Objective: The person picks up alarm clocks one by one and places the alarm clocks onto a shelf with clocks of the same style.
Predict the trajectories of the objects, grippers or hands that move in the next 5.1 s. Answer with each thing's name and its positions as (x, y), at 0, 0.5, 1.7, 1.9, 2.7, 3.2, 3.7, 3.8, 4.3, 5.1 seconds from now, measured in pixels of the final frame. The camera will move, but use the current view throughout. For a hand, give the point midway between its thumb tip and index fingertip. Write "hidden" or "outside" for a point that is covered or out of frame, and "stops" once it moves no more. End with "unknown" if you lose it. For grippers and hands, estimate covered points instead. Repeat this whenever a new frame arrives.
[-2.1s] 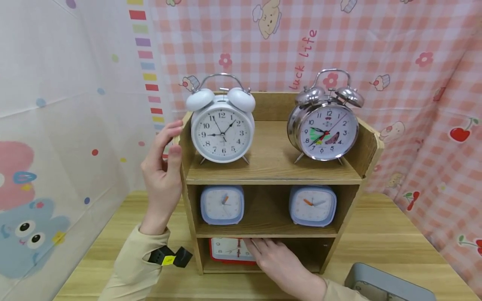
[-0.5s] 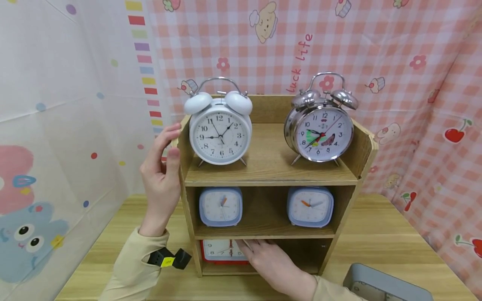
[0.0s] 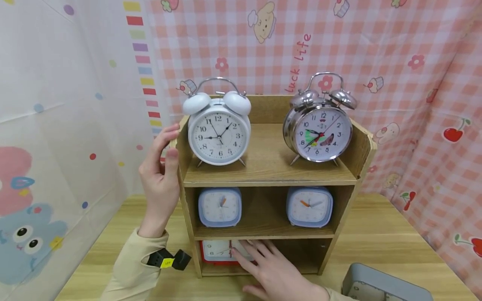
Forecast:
gray rectangular alarm clock: (384, 288) (384, 288) (384, 288) (384, 288) (384, 288) (384, 288) (384, 288) (383, 288) (379, 289) (352, 292)
right hand: (236, 263) (251, 276) (327, 262) (337, 261) (352, 268) (356, 272) unknown

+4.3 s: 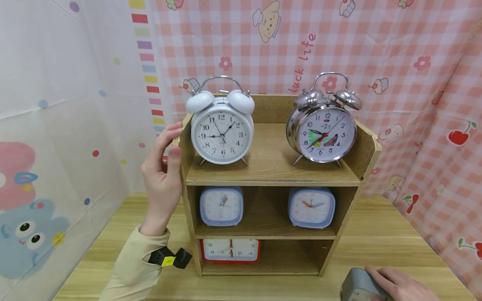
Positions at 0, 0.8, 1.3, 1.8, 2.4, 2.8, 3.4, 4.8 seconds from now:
gray rectangular alarm clock: (381, 292) (354, 294) (332, 291) (311, 286) (295, 281) (290, 274) (287, 267) (285, 261)
right hand: (360, 279) (330, 290) (311, 288) (292, 287) (275, 284) (269, 280) (267, 274) (274, 256)

